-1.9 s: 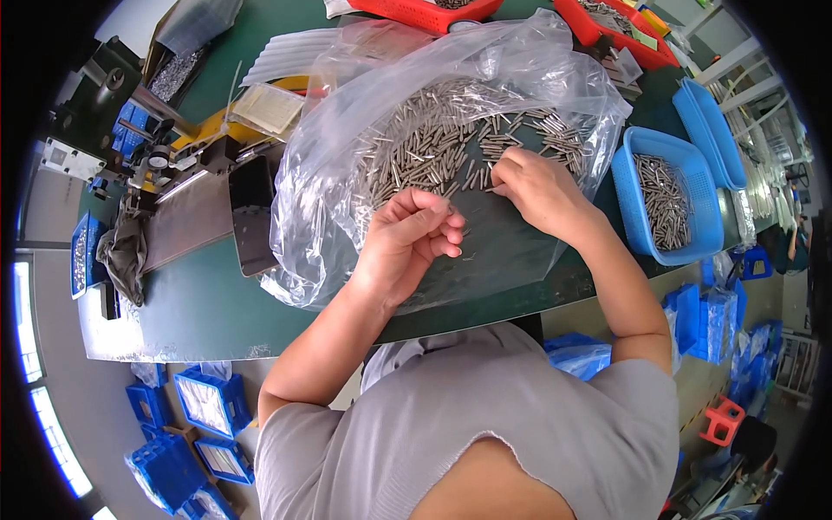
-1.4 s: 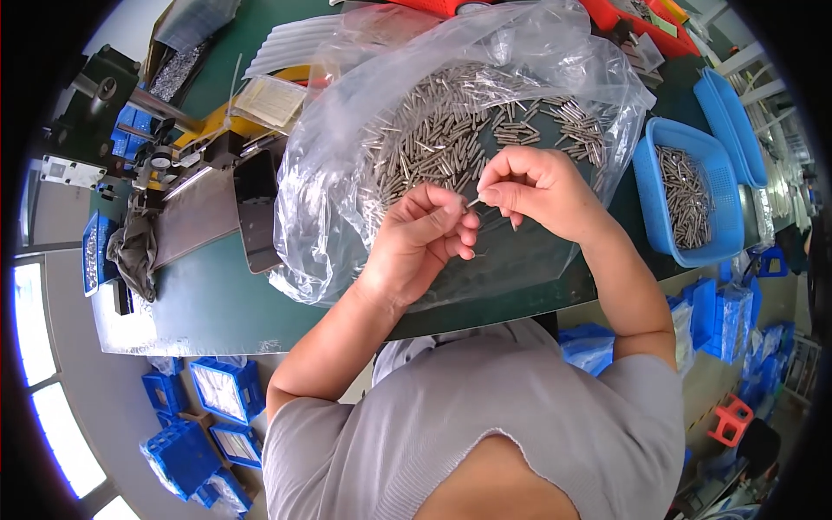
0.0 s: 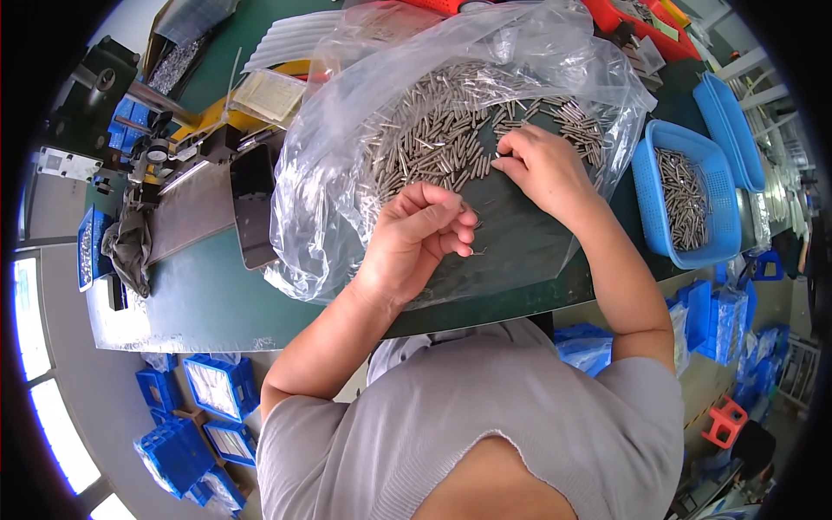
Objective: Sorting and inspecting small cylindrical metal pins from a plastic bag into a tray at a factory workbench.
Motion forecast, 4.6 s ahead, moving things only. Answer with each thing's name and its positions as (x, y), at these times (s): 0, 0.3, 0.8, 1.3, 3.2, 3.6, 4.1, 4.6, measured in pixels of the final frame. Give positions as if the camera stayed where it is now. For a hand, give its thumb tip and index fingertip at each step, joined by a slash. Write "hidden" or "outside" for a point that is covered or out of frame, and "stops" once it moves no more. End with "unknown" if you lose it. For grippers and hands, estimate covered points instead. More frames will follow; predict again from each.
small steel pin: hidden (500, 179) (475, 200) (529, 143) hidden hidden hidden hidden
small steel pin: hidden hidden hidden hidden (465, 200) (528, 146) hidden hidden
small steel pin: hidden hidden hidden hidden hidden hidden (485, 171) (474, 200)
right hand: (504, 160)/(511, 152) (502, 173)/(503, 168) (492, 189)/(487, 189) (547, 126)/(530, 127) (479, 196)/(475, 197) (538, 122)/(520, 124) (500, 172)/(499, 162) (492, 192)/(495, 188)

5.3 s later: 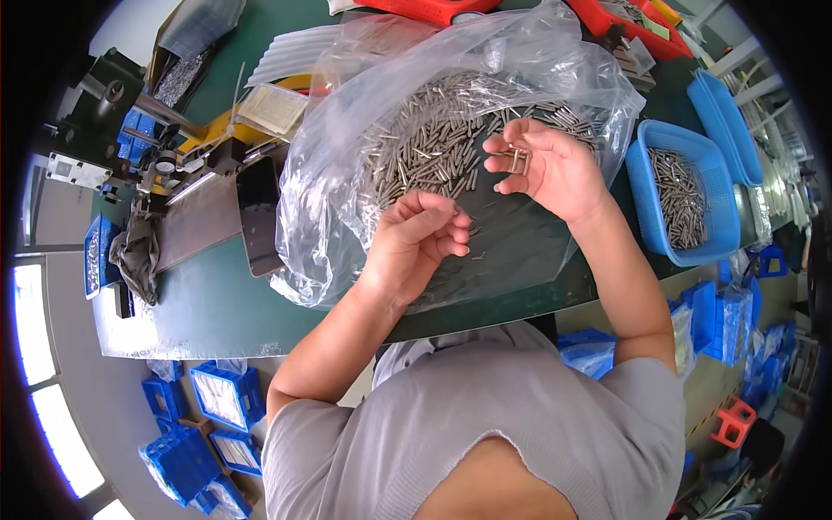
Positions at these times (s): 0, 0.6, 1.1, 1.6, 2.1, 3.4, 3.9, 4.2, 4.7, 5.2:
small steel pin: hidden hidden hidden (454, 202) (434, 207) (446, 199) (447, 201) (449, 202) (439, 203) (491, 181)
left hand: (442, 204)/(450, 209) (440, 208)/(447, 209) (437, 208)/(444, 206) (429, 208)/(431, 209) (430, 210)/(433, 206) (411, 205)/(420, 202) (413, 208)/(420, 204) (415, 210)/(420, 206) (421, 211)/(423, 208) (427, 209)/(430, 203)
right hand: (526, 133)/(509, 139) (482, 198)/(487, 183) (479, 201)/(483, 197) (454, 189)/(452, 195) (435, 201)/(428, 196) (456, 199)/(452, 194) (458, 203)/(457, 197) (457, 210)/(464, 208) (449, 212)/(455, 211) (505, 175)/(509, 171)

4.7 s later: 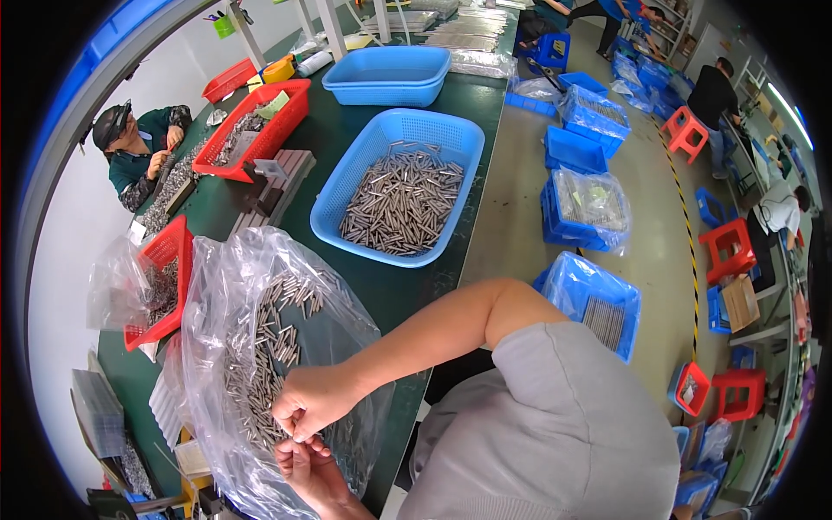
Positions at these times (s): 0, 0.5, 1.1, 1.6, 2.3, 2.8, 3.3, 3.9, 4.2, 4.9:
small steel pin: (291, 438) (283, 410) hidden hidden hidden hidden hidden hidden hidden hidden
left hand: (295, 447)/(295, 443) (296, 443)/(293, 438) (289, 438)/(293, 435) (297, 440)/(299, 440) (295, 441)/(295, 436) (296, 451)/(296, 444) (294, 437)/(297, 434) (288, 435)/(291, 435) (292, 435)/(294, 432) (301, 431)/(306, 430)
right hand: (301, 436)/(303, 430) (283, 399)/(283, 393) (318, 270)/(303, 265) (307, 376)/(309, 370) (293, 421)/(287, 423) (296, 435)/(292, 432) (278, 396)/(283, 400) (306, 382)/(297, 384) (314, 396)/(306, 392) (297, 409)/(298, 407)

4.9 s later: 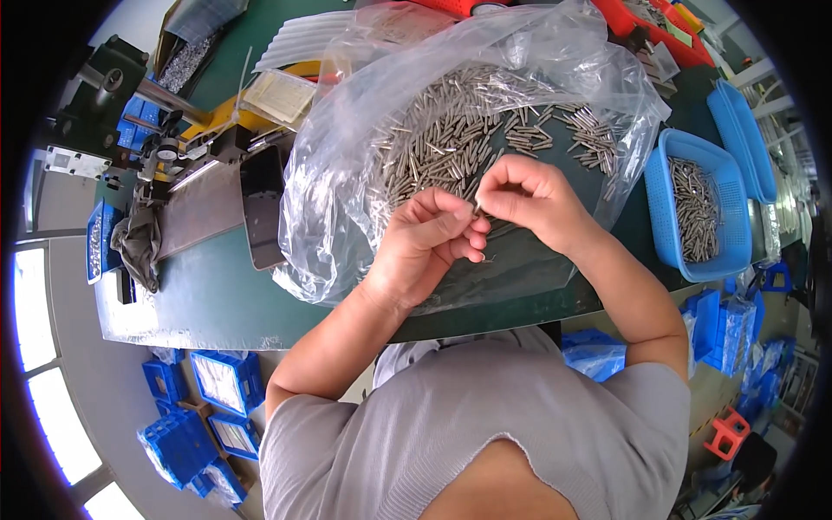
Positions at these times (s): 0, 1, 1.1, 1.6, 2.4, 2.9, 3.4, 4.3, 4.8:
small steel pin: hidden hidden hidden (488, 183) (491, 176) (483, 202) (506, 180) hidden hidden
small steel pin: hidden hidden hidden hidden hidden hidden hidden (496, 187) (485, 208)
right hand: (491, 193)/(489, 192) (503, 188)/(504, 187) (500, 190)/(502, 189) (491, 209)/(495, 206) (508, 176)/(504, 160) (495, 190)/(499, 188) (519, 158)/(515, 167) (511, 180)/(523, 172) (498, 201)/(498, 200)

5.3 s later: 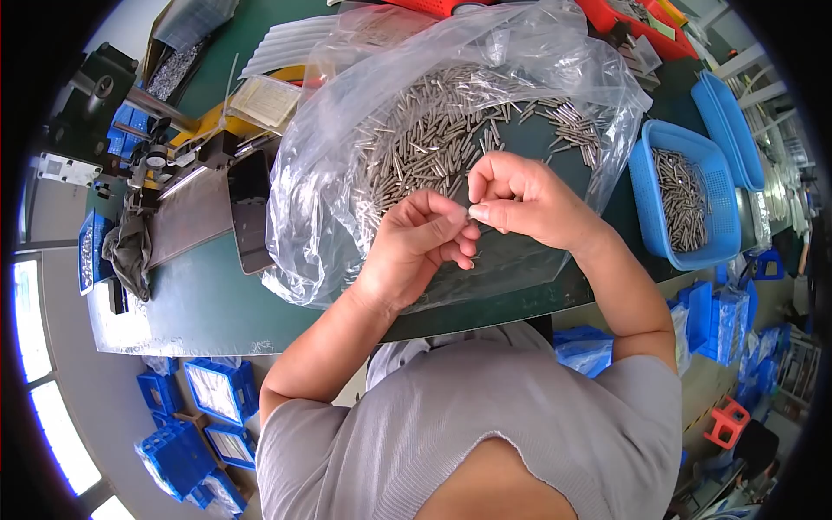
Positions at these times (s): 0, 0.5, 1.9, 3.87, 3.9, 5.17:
small metal ring gauge: (467, 216) (459, 212) (457, 209) (445, 202) (445, 202) hidden
left hand: (456, 212)/(459, 216) (444, 206)/(451, 211) (444, 202)/(450, 210) (429, 196)/(436, 203) (430, 196)/(437, 203) unknown
right hand: (478, 210)/(484, 203) (520, 140)/(517, 147) (498, 177)/(503, 169) (476, 191)/(477, 181) (477, 191)/(478, 181) (474, 196)/(476, 195)

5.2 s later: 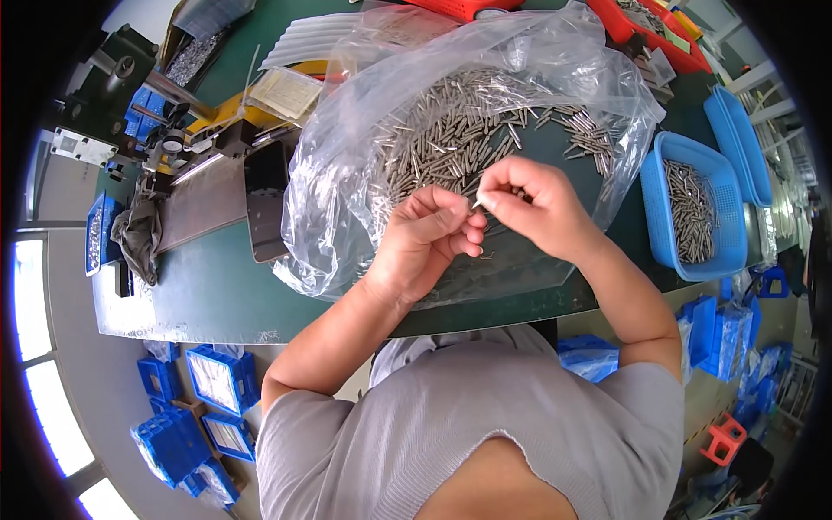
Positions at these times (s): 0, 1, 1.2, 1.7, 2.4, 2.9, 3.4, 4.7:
small steel pin: hidden hidden hidden (491, 183) (472, 200) (514, 136) hidden hidden
small steel pin: hidden hidden hidden hidden hidden hidden (484, 181) (663, 131)
right hand: (489, 197)/(490, 196) (493, 180)/(490, 167) (496, 192)/(498, 179) (502, 168)/(496, 169) (481, 200)/(477, 198) (532, 144)/(524, 142) (503, 183)/(502, 177) (681, 135)/(684, 135)

